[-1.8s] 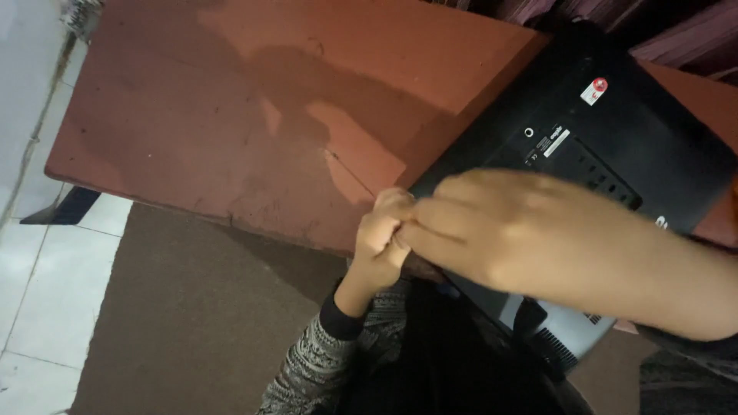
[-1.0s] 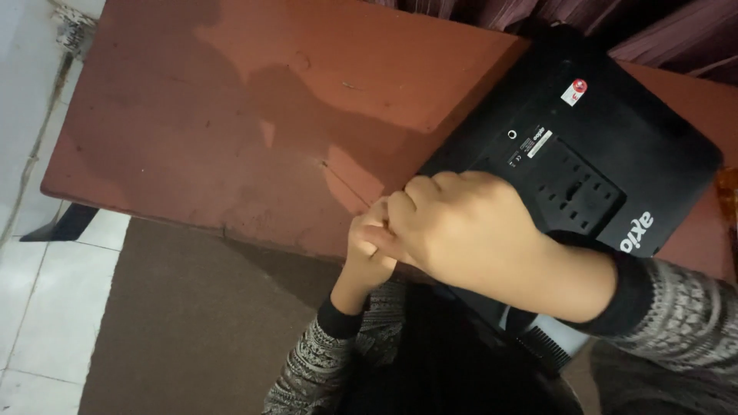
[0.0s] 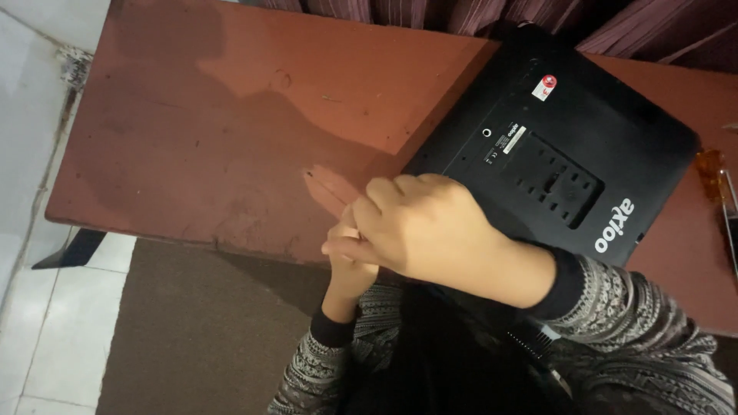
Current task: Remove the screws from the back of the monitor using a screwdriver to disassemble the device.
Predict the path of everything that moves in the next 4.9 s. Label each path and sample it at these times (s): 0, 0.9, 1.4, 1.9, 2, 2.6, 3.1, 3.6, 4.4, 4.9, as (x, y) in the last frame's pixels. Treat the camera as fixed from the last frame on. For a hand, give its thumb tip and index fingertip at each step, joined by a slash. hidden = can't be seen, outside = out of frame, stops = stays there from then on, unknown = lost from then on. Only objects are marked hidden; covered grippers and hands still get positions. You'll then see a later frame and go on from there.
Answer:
black Axioo monitor: (535, 190) (535, 200) (499, 171) (502, 162) stops
orange-handled screwdriver: hidden (405, 185) (399, 245) (484, 304) (494, 315) (565, 234) (608, 157) (515, 103) (517, 73) (484, 14)
small black screw: hidden hidden hidden hidden hidden hidden hidden (396, 96) (399, 82) (407, 76)
left hand: (388, 222)/(390, 227) (390, 195)/(403, 162) (393, 254)/(383, 211) (464, 297)/(488, 265) (483, 295)/(501, 269) (301, 176)/(309, 171) (365, 113)/(363, 111) (384, 93)/(388, 87) (395, 87)/(396, 80) (339, 62)/(354, 57)
right hand: (324, 248)/(386, 226) (624, 241)/(657, 220) (578, 177)/(615, 141) (534, 361)/(518, 290) (507, 333)/(499, 271) (537, 230)/(552, 220) (484, 149)/(475, 155) (421, 69)/(413, 71) (412, 71)/(408, 78) (414, 59)/(416, 72)

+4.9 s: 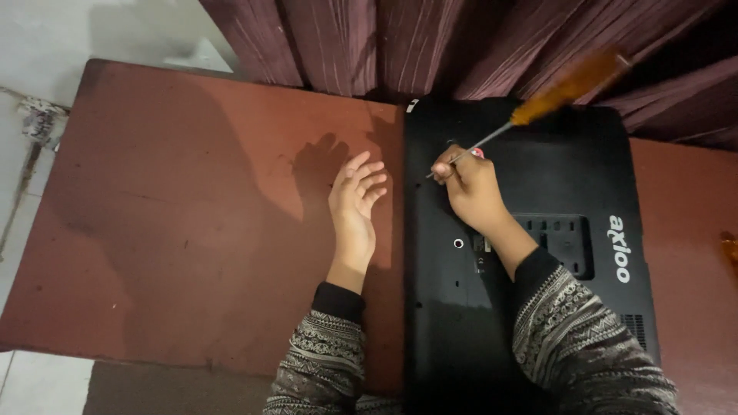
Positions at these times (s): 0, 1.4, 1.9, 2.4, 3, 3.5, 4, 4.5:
orange-handled screwdriver: (517, 120) (410, 157) (455, 137) (450, 159) (458, 145) (443, 148) (445, 150) (431, 151)
left hand: (353, 168)/(367, 153) (409, 185)/(415, 188) (405, 181)/(418, 167) (418, 181)/(427, 179) (421, 181)/(426, 176) (423, 184)/(420, 187) (426, 185)/(427, 177) (410, 182)/(419, 182)
right hand: (436, 161)/(437, 172) (422, 180)/(417, 158) (425, 164)/(438, 163) (419, 175)/(424, 175) (422, 172)/(428, 167) (420, 171)/(434, 170) (418, 172)/(437, 170) (418, 168)/(429, 172)

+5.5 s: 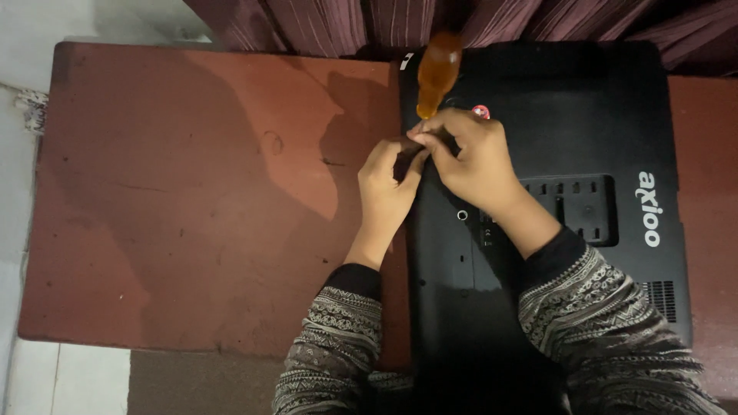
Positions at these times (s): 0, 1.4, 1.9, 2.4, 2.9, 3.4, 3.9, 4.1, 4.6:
orange-handled screwdriver: (428, 110) (452, 100) (362, 247) (354, 232) (490, 159) (557, 119) (558, 124) stops
small black screw: (390, 249) (390, 249) (390, 249) (390, 249) (367, 193) (397, 154) (392, 153) stops
left hand: (424, 148)/(419, 145) (246, 155)/(265, 143) (163, 198)/(153, 173) (174, 190)/(166, 166) (323, 157)/(334, 145) (394, 160)/(398, 150) (391, 162)/(389, 158) stops
right hand: (414, 134)/(419, 132) (486, 55)/(479, 7) (395, 237)/(401, 204) (358, 229)/(378, 183) (546, 136)/(598, 91) (637, 85)/(681, 52) (636, 94)/(699, 53) (638, 102)/(708, 59) (633, 103)/(697, 63)

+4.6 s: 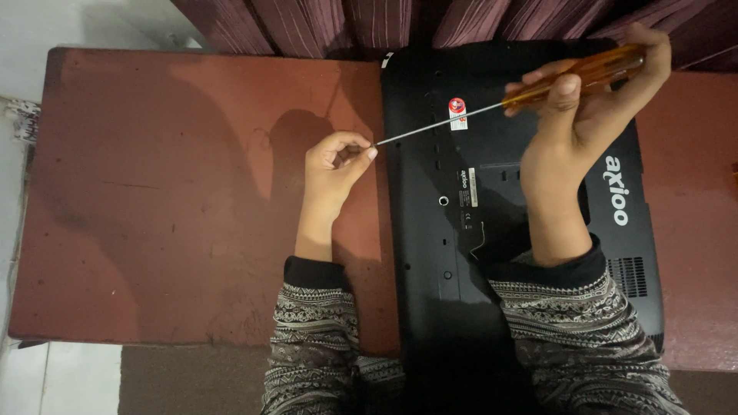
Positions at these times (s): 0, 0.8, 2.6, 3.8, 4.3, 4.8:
orange-handled screwdriver: (509, 103) (521, 73) (432, 272) (442, 273) (439, 261) (454, 271)
small black screw: (374, 145) (391, 154) hidden hidden hidden hidden
left hand: (375, 151)/(371, 147) (392, 160)/(386, 156) (347, 134)/(350, 120) (422, 280)/(421, 268) (425, 275)/(427, 273) (430, 297)/(435, 280)
right hand: (571, 76)/(620, 39) (443, 115)/(442, 112) (419, 275)/(402, 279) (404, 273)/(422, 274) (409, 266)/(424, 275) (404, 285)/(430, 275)

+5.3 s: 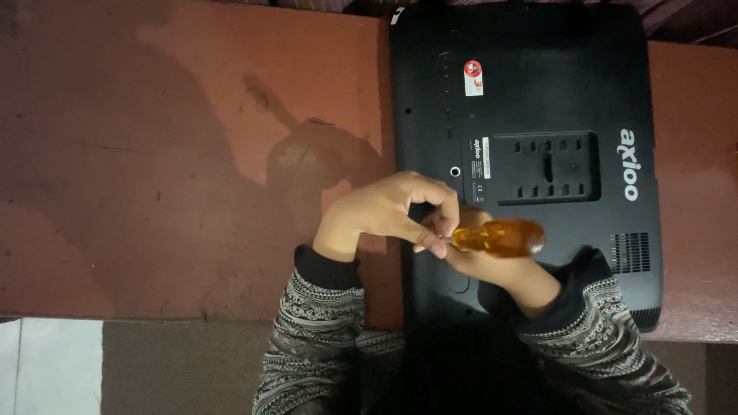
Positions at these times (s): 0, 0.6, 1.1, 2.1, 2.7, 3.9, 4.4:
orange-handled screwdriver: (459, 239) (452, 237) (445, 243) (448, 259) (451, 254) (452, 263) (442, 254)
left hand: (447, 259)/(449, 241) (443, 249)/(445, 240) (438, 257)/(442, 247) (435, 263)/(446, 255) (440, 247)/(444, 247) (440, 260)/(441, 261) (432, 251)/(439, 253)
right hand: (418, 244)/(432, 251) (428, 242)/(447, 255) (458, 255)/(458, 237) (524, 308)/(474, 267) (544, 303)/(470, 267) (450, 297)/(550, 295) (532, 262)/(471, 251)

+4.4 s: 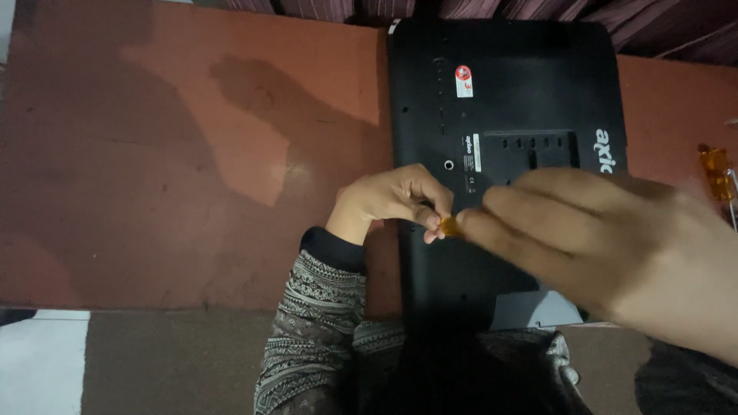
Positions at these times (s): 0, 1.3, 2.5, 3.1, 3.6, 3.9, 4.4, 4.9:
black Axioo monitor: (512, 175) (512, 175) (512, 175) (512, 175) (512, 175) (512, 175) (504, 195) (512, 211)
orange-handled screwdriver: (449, 227) (450, 229) (437, 237) (592, 240) (668, 241) (700, 242) (710, 231) (710, 231)
left hand: (437, 229)/(443, 233) (440, 228)/(438, 236) (386, 114)/(390, 99) (375, 124)/(380, 109) (374, 124)/(378, 112) (391, 104)/(402, 91) (494, 57)/(477, 36) (423, 178)/(395, 152)
right hand: (531, 224)/(478, 214) (449, 253)/(524, 244) (499, 255)/(451, 247) (466, 284)/(474, 286) unknown

